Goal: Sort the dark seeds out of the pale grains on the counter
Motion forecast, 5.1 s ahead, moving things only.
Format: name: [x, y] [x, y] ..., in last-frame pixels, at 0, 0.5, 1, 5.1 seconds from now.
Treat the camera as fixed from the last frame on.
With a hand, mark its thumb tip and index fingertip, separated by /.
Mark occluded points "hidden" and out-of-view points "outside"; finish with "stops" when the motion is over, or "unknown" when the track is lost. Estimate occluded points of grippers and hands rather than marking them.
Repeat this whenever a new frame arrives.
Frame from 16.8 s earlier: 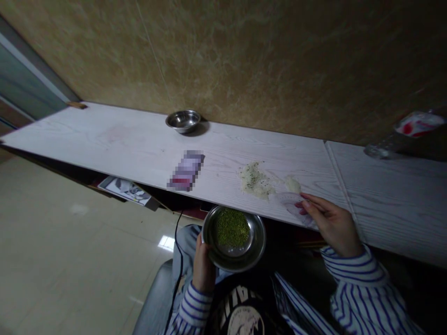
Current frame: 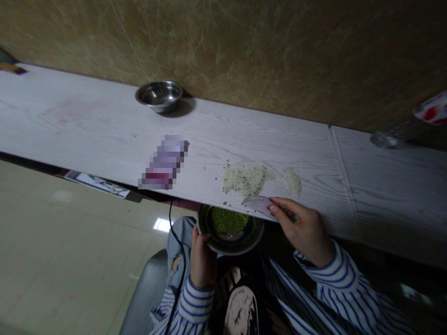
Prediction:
clear plastic scraper: [258, 204] [266, 208] [256, 206] [243, 173]
right hand: [273, 205]/[264, 203] [280, 213]/[273, 209] [268, 209]/[262, 204] [247, 177]/[246, 172]

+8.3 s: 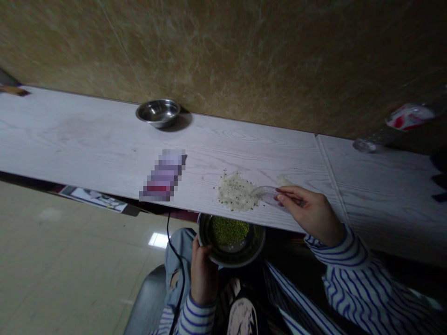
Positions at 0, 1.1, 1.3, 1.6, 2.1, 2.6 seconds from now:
clear plastic scraper: [267, 195] [268, 207] [268, 208] [269, 209] [266, 210] [256, 215]
right hand: [276, 194]/[272, 192] [276, 206]/[272, 204] [274, 206]/[271, 205] [275, 207]/[272, 206] [272, 209]/[269, 207] [265, 215]/[259, 212]

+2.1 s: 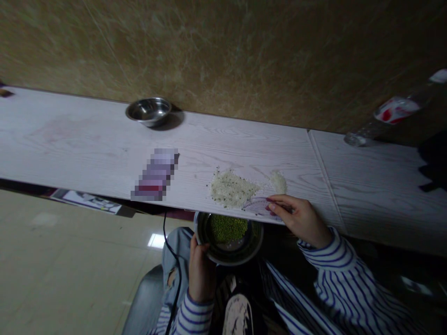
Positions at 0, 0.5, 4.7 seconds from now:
clear plastic scraper: [258, 206] [249, 211] [239, 201]
right hand: [264, 204]/[262, 202] [257, 211]/[252, 208] [245, 199]/[243, 197]

